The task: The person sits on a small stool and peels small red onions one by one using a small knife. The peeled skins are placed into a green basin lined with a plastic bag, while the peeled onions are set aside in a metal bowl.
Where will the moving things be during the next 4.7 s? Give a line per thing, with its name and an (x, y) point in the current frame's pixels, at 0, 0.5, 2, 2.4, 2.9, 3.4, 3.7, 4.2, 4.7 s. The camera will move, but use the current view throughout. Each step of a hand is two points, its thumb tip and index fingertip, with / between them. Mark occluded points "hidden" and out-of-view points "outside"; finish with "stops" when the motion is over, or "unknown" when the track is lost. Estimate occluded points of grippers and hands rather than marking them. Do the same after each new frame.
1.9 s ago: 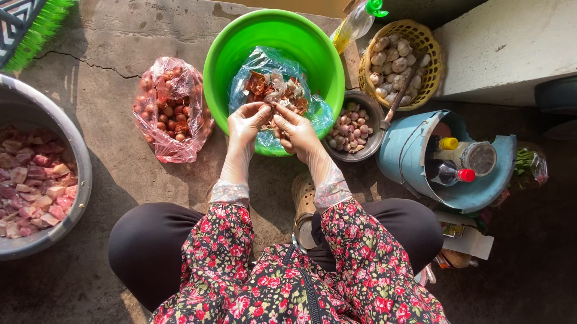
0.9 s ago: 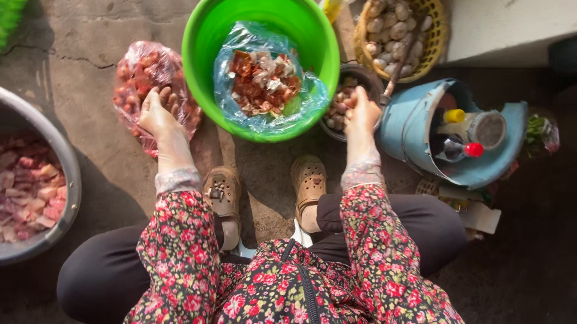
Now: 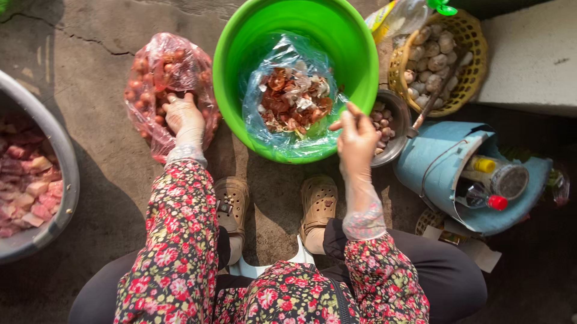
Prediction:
small knife: (353, 112) (307, 118) (306, 145) (312, 141) (308, 144) (321, 137) (320, 137) (313, 141) (307, 143)
small purple-red onion: hidden hidden (300, 144) (307, 140) (302, 138) (312, 146) (306, 141) (306, 142) (301, 139)
left hand: (189, 96)/(188, 90) (182, 93)/(173, 101) (304, 138)/(302, 125) (305, 138)/(303, 124) (298, 136)/(296, 123) (306, 142)/(311, 128) (306, 142)/(304, 123) (307, 142)/(307, 130) (301, 136)/(301, 125)
right hand: (345, 116)/(344, 105) (302, 133)/(298, 129) (308, 160)/(306, 137) (321, 149)/(314, 131) (313, 160)/(309, 133) (326, 146)/(323, 126) (321, 150)/(318, 129) (319, 150)/(313, 133) (313, 157)/(311, 131)

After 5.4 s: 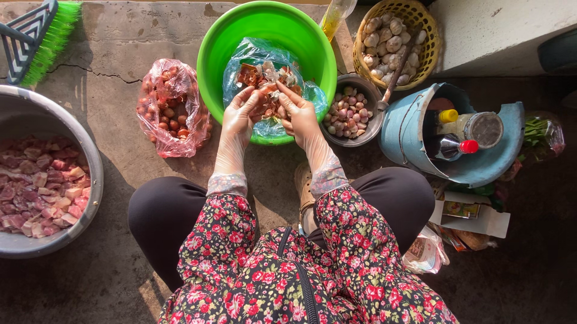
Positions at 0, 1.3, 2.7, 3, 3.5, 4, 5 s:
small knife: (278, 92) (271, 92) (274, 86) (264, 93) stops
small purple-red onion: (266, 92) (260, 92) (257, 91) (255, 91) (254, 93) (257, 95) (255, 90)
right hand: (282, 96)/(277, 83) (276, 101)/(272, 87) (276, 98)/(274, 85) (265, 104)/(264, 84) (265, 101)/(261, 86) stops

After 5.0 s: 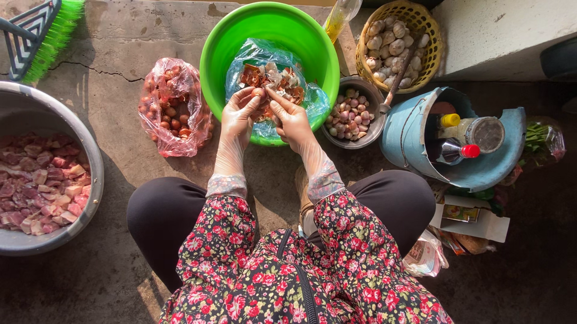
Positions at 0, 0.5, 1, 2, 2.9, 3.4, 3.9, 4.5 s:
small knife: (268, 95) (274, 93) (266, 94) (268, 92) (260, 96) (270, 92) (262, 95) (277, 87)
left hand: (258, 95)/(254, 86) (252, 88)/(253, 80) (252, 86)/(256, 80) (251, 86)/(255, 76) (254, 89)/(251, 86) (250, 87)/(250, 75) (254, 89)/(254, 80) (254, 93)/(251, 86)

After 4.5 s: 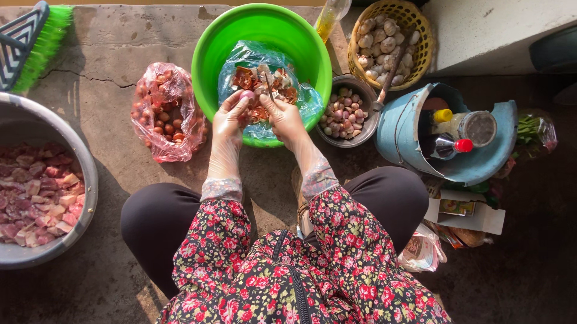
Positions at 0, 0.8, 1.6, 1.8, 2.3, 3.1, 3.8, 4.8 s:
small knife: (269, 88) (266, 100) (258, 97) (259, 97) (290, 91) (338, 83) (379, 111) (279, 87)
small purple-red onion: (247, 96) (245, 93) (252, 94) (252, 92) (258, 94) (347, 99) (368, 126) hidden
left hand: (246, 94)/(242, 88) (237, 89)/(243, 87) (247, 91)/(248, 86) (248, 91)/(249, 85) (252, 93)/(257, 90) (341, 90)/(345, 98) (321, 112)/(328, 95) (271, 88)/(270, 87)
right hand: (262, 95)/(261, 94) (269, 94)/(260, 105) (256, 105)/(253, 89) (257, 104)/(256, 88) (259, 103)/(257, 91) (343, 110)/(341, 97) (378, 120)/(374, 114) (283, 95)/(276, 80)

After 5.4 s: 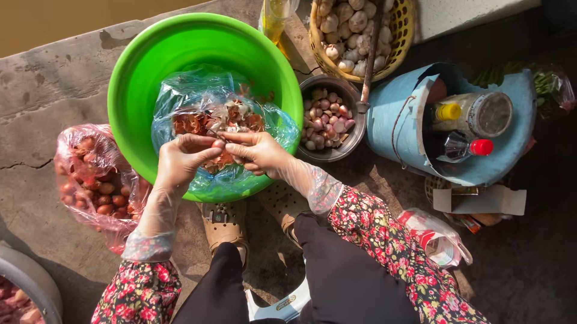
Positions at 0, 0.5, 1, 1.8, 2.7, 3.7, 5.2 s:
small knife: (225, 138) (214, 147) (225, 144) (361, 98) (241, 117) (240, 122) (228, 130)
small red onion: (219, 142) (205, 149) (217, 156) hidden hidden hidden hidden
left hand: (218, 149)/(214, 140) (198, 147)/(197, 139) (217, 156)/(212, 149) (115, 181)/(118, 175) (137, 178)/(133, 174) (231, 141)/(223, 126) (215, 134)/(219, 128)
right hand: (231, 148)/(221, 135) (219, 160)/(210, 141) (231, 147)/(224, 135) (324, 99)/(328, 100) (243, 130)/(243, 138) (244, 131)/(236, 114) (234, 143)/(227, 124)

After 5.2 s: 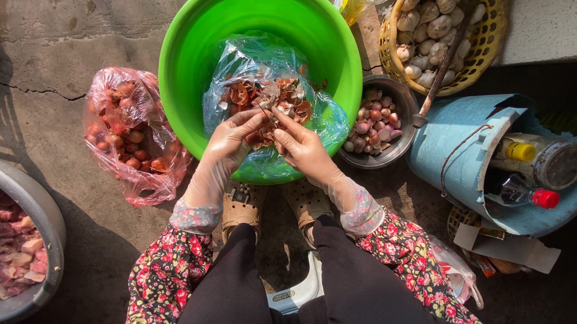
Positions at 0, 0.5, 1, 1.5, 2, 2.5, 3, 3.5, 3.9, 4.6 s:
small knife: (273, 117) (277, 116) (286, 109) (386, 103) (269, 124) (275, 118) (282, 113) (265, 118) (280, 117) (272, 122)
small red onion: (265, 115) (272, 125) (274, 128) (378, 115) (384, 94) stops
small red onion: hidden hidden hidden hidden (258, 126) (267, 124) (260, 113) (263, 124) (270, 119) (262, 120)
left hand: (257, 117)/(260, 111) (271, 127)/(269, 120) (270, 128)/(271, 119) (253, 126)/(255, 110) (260, 126)/(258, 110) (269, 130)/(264, 117) (251, 115)/(254, 102) (256, 119)/(260, 116) (265, 124)/(268, 114) (255, 123)/(262, 111)
right hand: (277, 133)/(273, 110) (283, 126)/(277, 112) (277, 127)/(269, 128) (367, 108)/(371, 107) (276, 138)/(276, 110) (283, 125)/(278, 110) (287, 124)/(282, 105) (274, 135)/(270, 114) (287, 126)/(279, 113) (285, 128)/(270, 115)

